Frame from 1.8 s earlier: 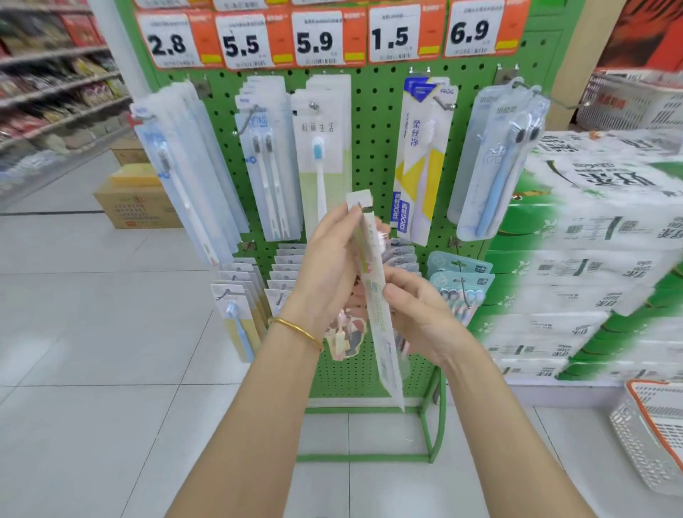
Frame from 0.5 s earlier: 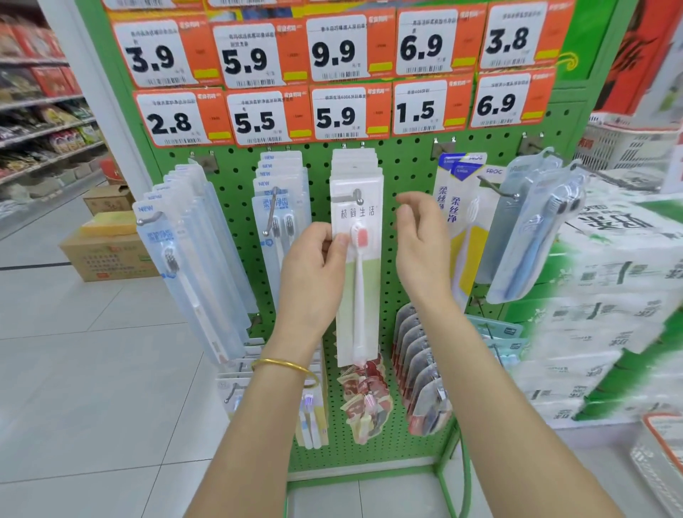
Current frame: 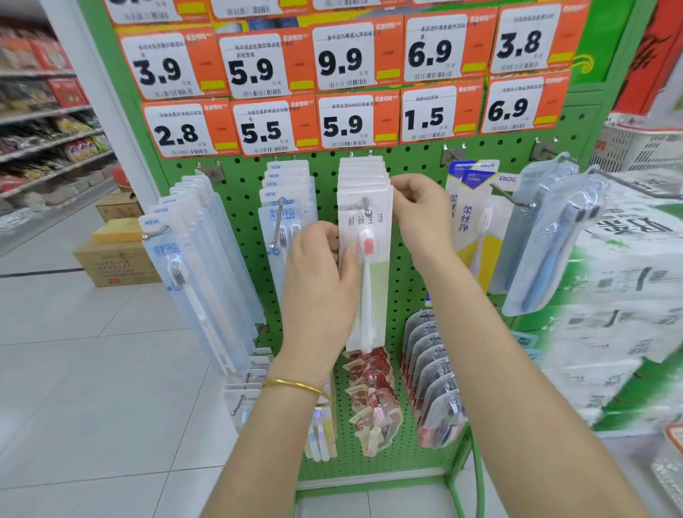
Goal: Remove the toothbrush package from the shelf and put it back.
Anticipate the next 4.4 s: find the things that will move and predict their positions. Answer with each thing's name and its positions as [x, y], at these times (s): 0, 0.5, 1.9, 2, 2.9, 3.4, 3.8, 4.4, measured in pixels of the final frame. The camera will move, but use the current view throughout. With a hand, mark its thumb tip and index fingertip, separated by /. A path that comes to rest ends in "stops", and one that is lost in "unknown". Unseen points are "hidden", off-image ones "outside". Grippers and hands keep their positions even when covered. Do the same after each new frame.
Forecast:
green-bristle toothbrush in white-green pack: hidden [401, 238] [501, 463] [503, 465] [529, 414] [523, 417] [505, 441] [445, 413]
left hand: [357, 237]/[345, 233] [352, 240]/[327, 212] [471, 379]/[476, 391] [481, 388]/[477, 387] outside/[516, 449] outside/[518, 464] [511, 446]/[512, 437] [426, 326]/[448, 331]
right hand: [383, 189]/[379, 186] [411, 179]/[406, 178] [511, 429]/[508, 441] [510, 429]/[513, 441] [548, 408]/[550, 414] [535, 426]/[537, 414] [523, 441]/[522, 428] [462, 436]/[416, 391]

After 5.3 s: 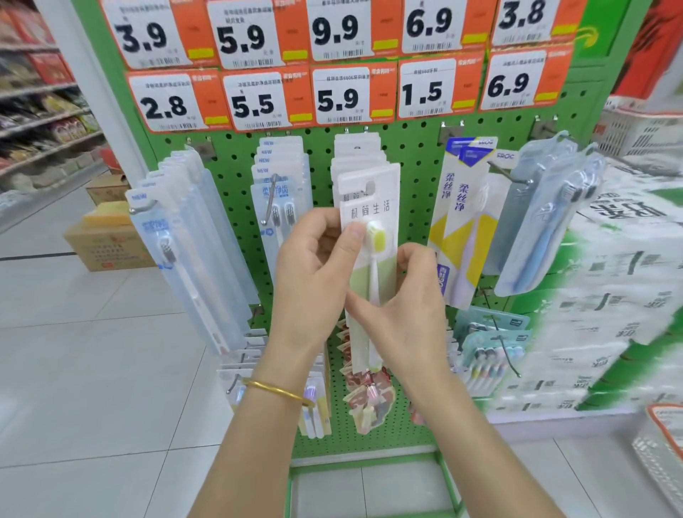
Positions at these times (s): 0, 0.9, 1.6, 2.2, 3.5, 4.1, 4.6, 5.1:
green-bristle toothbrush in white-green pack: [372, 272] [365, 259] [359, 259] stops
pink-bristle toothbrush in white-green pack: hidden hidden [394, 214] [430, 305] [497, 444] [518, 416] [501, 417] [494, 445]
left hand: [358, 221]/[367, 222] [347, 208]/[345, 206] [345, 226]/[321, 189] [411, 296]/[397, 264] [524, 477]/[463, 407] outside/[495, 437] [500, 491]/[491, 465] [479, 383]/[480, 375]
right hand: [330, 287]/[388, 255] [384, 164]/[379, 154] [394, 160]/[394, 162] [448, 245]/[445, 246] [505, 409]/[510, 419] [531, 395]/[523, 394] [508, 415]/[510, 411] [503, 439]/[497, 429]

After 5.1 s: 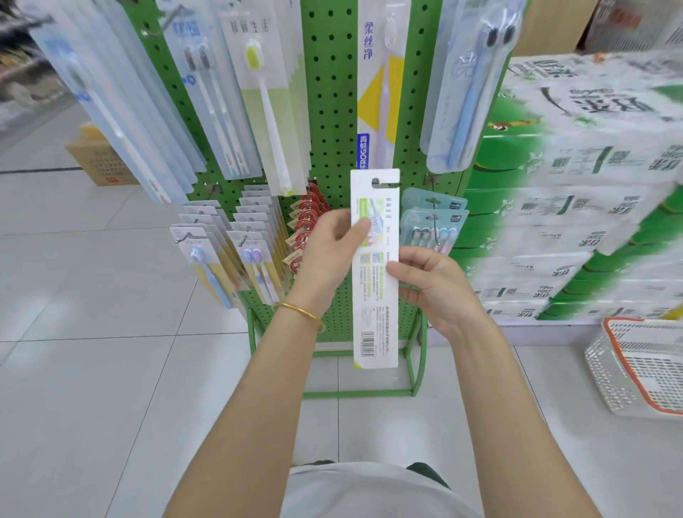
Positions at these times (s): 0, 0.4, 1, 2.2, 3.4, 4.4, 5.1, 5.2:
pink-bristle toothbrush in white-green pack: [375, 269] [363, 276] [306, 165] [271, 111] stops
green-bristle toothbrush in white-green pack: hidden hidden hidden hidden [307, 65] [381, 277] [380, 275] [386, 276]
left hand: [365, 216]/[369, 212] [343, 193]/[355, 195] [262, 72]/[279, 89] [240, 47]/[239, 53] [258, 87]/[243, 54] [382, 212]/[377, 222] [397, 281]/[362, 233] [404, 298]/[375, 244]
right hand: [386, 267]/[380, 257] [377, 268]/[370, 271] [266, 158]/[310, 142] [321, 18]/[321, 4] [318, 16]/[311, 28] [411, 224]/[403, 231] [398, 251]/[391, 257] [406, 250]/[400, 254]

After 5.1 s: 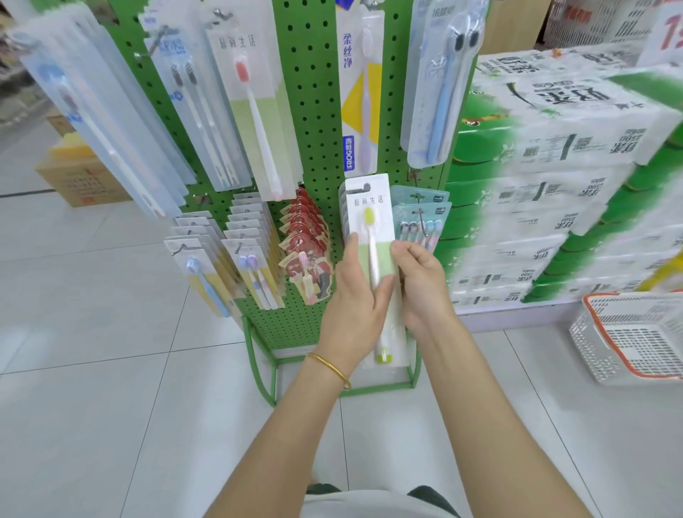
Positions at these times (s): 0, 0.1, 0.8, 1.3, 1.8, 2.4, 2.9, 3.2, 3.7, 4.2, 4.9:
green-bristle toothbrush in white-green pack: [376, 269] [382, 269] [406, 251] [383, 262] [359, 268] [274, 132] [261, 123] [263, 107] [261, 109] stops
left hand: [393, 273]/[356, 231] [400, 288]/[369, 240] [393, 326]/[404, 268] [387, 256]/[391, 255] [341, 182]/[346, 186] [214, 56]/[229, 59] [211, 79]/[197, 55] [230, 95]/[208, 66] [230, 101]/[210, 64] [302, 111]/[304, 81] [333, 94]/[334, 65]
right hand: [390, 245]/[385, 251] [398, 244]/[392, 247] [417, 237]/[414, 241] [390, 260]/[388, 245] [364, 261]/[346, 252] [236, 133]/[280, 106] [226, 121]/[275, 111] [237, 107]/[280, 94] [241, 112]/[287, 94] [365, 91]/[391, 75] [387, 92]/[376, 92]

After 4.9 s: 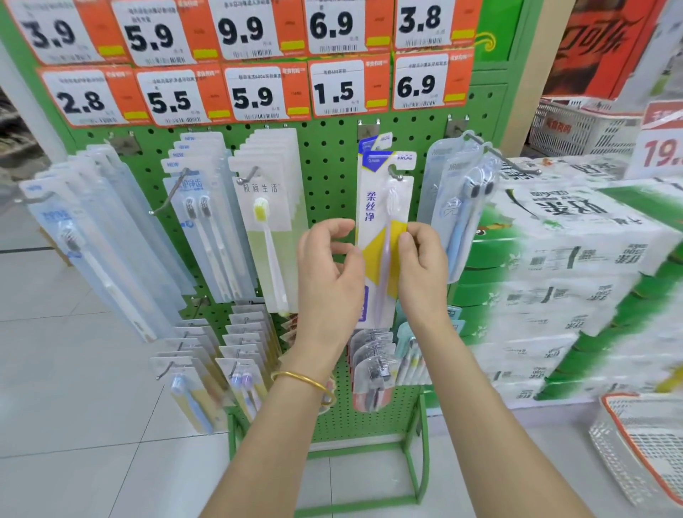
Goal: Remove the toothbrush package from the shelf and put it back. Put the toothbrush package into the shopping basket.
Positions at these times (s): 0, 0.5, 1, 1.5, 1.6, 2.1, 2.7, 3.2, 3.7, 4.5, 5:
yellow-white FROG toothbrush pack: [384, 240] [398, 261] [429, 294] [437, 367] [435, 375] [444, 372] [430, 391] [512, 445] outside outside outside
left hand: [352, 245]/[355, 221] [372, 257]/[369, 237] [432, 278]/[413, 254] [411, 318]/[419, 313] [405, 318]/[424, 319] [439, 335]/[447, 320] [417, 330]/[422, 325] [497, 399]/[504, 399] outside outside outside
right hand: [405, 233]/[394, 236] [427, 250]/[414, 252] [454, 280]/[444, 282] [450, 356]/[454, 336] [448, 365]/[450, 355] [459, 364]/[461, 355] [439, 385]/[446, 360] [529, 433]/[522, 448] outside outside outside

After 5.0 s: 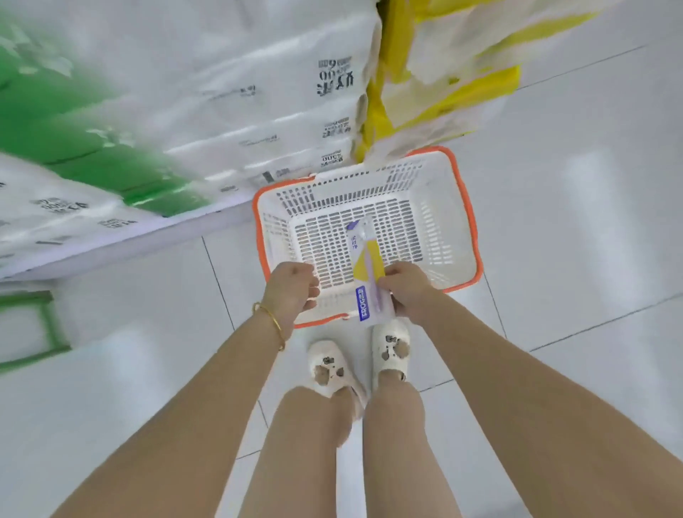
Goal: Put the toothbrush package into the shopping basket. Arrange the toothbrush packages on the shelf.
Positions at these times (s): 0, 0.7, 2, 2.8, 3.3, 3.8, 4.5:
yellow-white FROG toothbrush pack: [368, 269] [320, 253] [320, 253] hidden hidden hidden hidden
left hand: [311, 267]/[315, 271] [306, 280]/[309, 274] unknown
right hand: [384, 288]/[379, 280] [346, 269]/[346, 257] unknown

